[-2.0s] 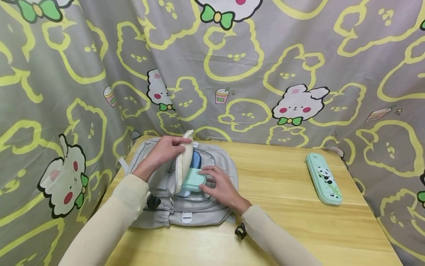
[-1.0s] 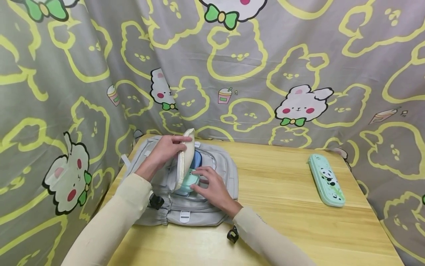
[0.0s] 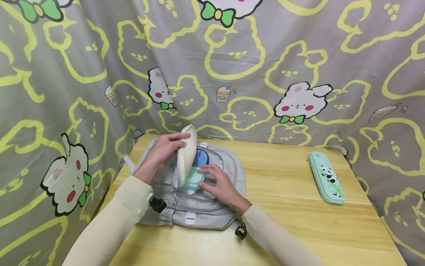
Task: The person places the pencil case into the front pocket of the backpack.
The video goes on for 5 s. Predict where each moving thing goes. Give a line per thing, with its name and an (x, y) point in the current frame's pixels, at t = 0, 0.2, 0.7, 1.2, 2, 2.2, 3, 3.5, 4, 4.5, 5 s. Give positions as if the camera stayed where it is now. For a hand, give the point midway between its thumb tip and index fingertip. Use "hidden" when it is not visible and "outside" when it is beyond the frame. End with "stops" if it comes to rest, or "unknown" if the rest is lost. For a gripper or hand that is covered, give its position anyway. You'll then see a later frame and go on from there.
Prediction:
left hand: (188, 138) (187, 141) (186, 146) stops
right hand: (197, 179) (201, 181) (222, 182) (247, 181) (287, 182) (299, 181) (326, 181) (330, 179) (334, 186) stops

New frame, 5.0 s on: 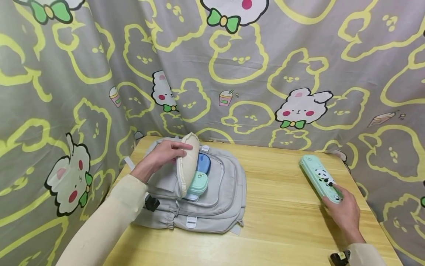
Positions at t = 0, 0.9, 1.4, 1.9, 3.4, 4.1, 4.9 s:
mint green panda pencil case: (321, 179) (293, 173) (282, 173) (268, 171) (227, 167) (218, 165) (211, 165)
right hand: (333, 191) (307, 186) (298, 185) (283, 184) (243, 175) (234, 172) (222, 172)

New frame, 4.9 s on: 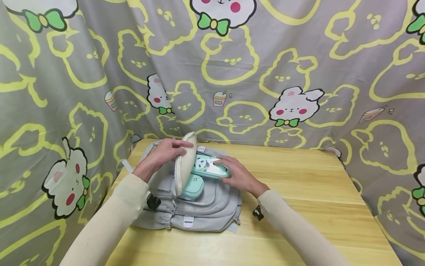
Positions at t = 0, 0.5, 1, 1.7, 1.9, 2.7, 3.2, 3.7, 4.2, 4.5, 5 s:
left hand: (188, 150) (187, 150) (186, 150) (187, 148) (188, 148) (188, 147) (189, 146) (190, 146) (190, 146) (194, 146) (196, 140)
right hand: (217, 172) (220, 172) (226, 173) (218, 170) (217, 169) (207, 167) (202, 165) (200, 163) (201, 163) (206, 164) (221, 167)

